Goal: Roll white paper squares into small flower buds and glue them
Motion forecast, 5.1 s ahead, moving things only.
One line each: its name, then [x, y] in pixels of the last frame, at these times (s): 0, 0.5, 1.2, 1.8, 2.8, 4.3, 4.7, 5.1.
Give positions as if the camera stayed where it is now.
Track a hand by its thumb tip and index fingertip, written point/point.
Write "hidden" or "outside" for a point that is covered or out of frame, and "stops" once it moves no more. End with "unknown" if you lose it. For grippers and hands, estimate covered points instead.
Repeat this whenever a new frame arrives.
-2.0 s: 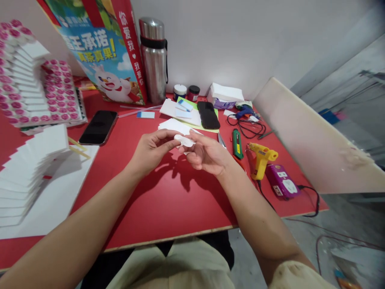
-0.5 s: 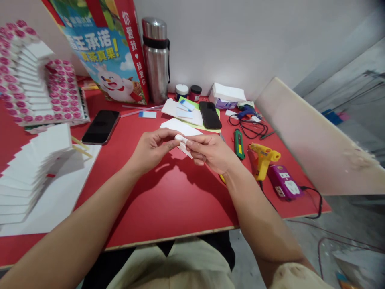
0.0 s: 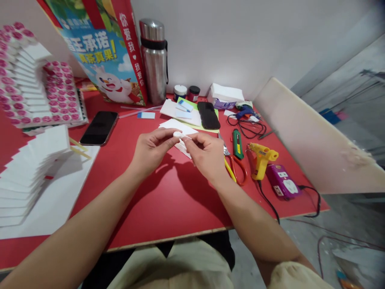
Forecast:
white paper flower bud: [179, 135] [177, 136] [180, 140] [176, 138] [179, 143] stops
left hand: [183, 137]/[181, 134] [179, 138]/[180, 133] [180, 141]/[181, 137] [177, 139]/[178, 139] [180, 147]/[182, 141] stops
right hand: [183, 136]/[182, 143] [182, 141]/[175, 143] [184, 143]/[179, 144] [200, 129]/[193, 133] [183, 145]/[185, 143] [184, 142]/[185, 146] [256, 171]/[266, 180] [254, 160]/[257, 166]

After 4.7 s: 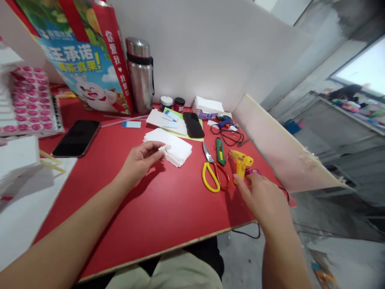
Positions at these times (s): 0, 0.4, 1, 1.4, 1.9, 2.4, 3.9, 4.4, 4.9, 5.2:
yellow hot glue gun: [241, 162] [242, 160] [202, 157] [198, 162] [198, 164] [197, 165] [199, 162] [239, 159] stops
right hand: [235, 175]/[244, 182] [233, 165]/[236, 170] [195, 165]/[191, 169] [189, 169]/[187, 175] [188, 168]/[193, 179] [188, 170]/[193, 180] [189, 167]/[196, 180] [230, 159]/[234, 172] [231, 162]/[237, 171] [233, 166]/[238, 171]

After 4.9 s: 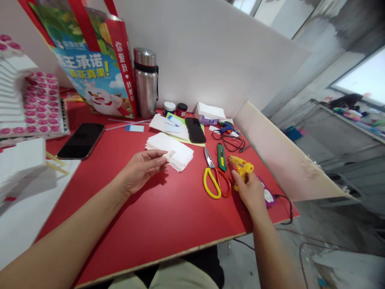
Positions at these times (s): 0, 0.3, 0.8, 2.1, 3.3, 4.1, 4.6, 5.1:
white paper flower bud: [170, 155] [169, 155] [171, 156] [173, 161] stops
left hand: [169, 158]/[169, 155] [170, 158]/[169, 155] [171, 160]/[170, 155] [174, 163]/[174, 159] [175, 163]/[176, 160] [176, 163]/[175, 160] stops
right hand: [233, 169]/[239, 178] [235, 173]/[240, 178] [231, 176]/[232, 172] [179, 160]/[177, 159] [180, 161]/[178, 163] [181, 164]/[175, 163] stops

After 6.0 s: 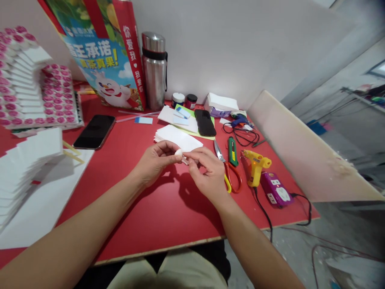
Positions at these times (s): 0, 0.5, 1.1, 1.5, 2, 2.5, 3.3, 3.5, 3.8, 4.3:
right hand: [192, 159]/[182, 155] [192, 160]/[182, 157] [192, 159]/[181, 157] [193, 159]/[184, 158] [192, 160]/[184, 155] [186, 161]/[185, 163] [191, 154]/[192, 155] [190, 154]/[192, 158] [189, 155]/[193, 157] [187, 156]/[189, 158]

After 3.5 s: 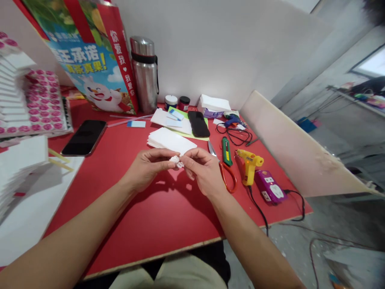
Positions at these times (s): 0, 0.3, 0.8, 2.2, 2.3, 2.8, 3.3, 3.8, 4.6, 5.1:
right hand: [182, 156]/[185, 160] [181, 157]/[186, 160] [179, 158]/[182, 160] [177, 163]/[181, 160] [177, 162]/[182, 161] [178, 161]/[181, 161] stops

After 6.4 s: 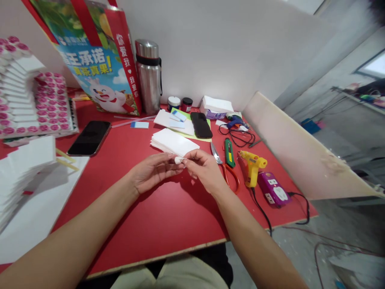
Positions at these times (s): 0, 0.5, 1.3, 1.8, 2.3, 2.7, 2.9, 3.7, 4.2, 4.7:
white paper flower bud: [179, 161] [179, 158] [173, 153] [175, 152] [178, 157] [179, 159] [179, 159] [197, 176] [195, 175] [187, 164]
scissors with yellow and red handles: [221, 164] [221, 164] [220, 163] [226, 168] [200, 178] [200, 178] [200, 180] [211, 202] [211, 202] [229, 173]
left hand: [174, 156]/[178, 158] [181, 160]/[177, 156] [170, 154]/[173, 154] [173, 155]/[174, 154] [179, 161]/[178, 161] [181, 163]/[182, 163] [181, 164]/[182, 163] [196, 178]/[197, 179] [196, 177]/[195, 176] [189, 167]/[185, 162]
right hand: [182, 160]/[185, 160] [185, 157]/[187, 159] [225, 178]/[225, 169] [214, 190]/[223, 166] [189, 206]/[200, 175] [189, 202]/[199, 175] [191, 198]/[199, 176] [206, 217]/[212, 199] [203, 214]/[209, 200] [217, 186]/[220, 171]

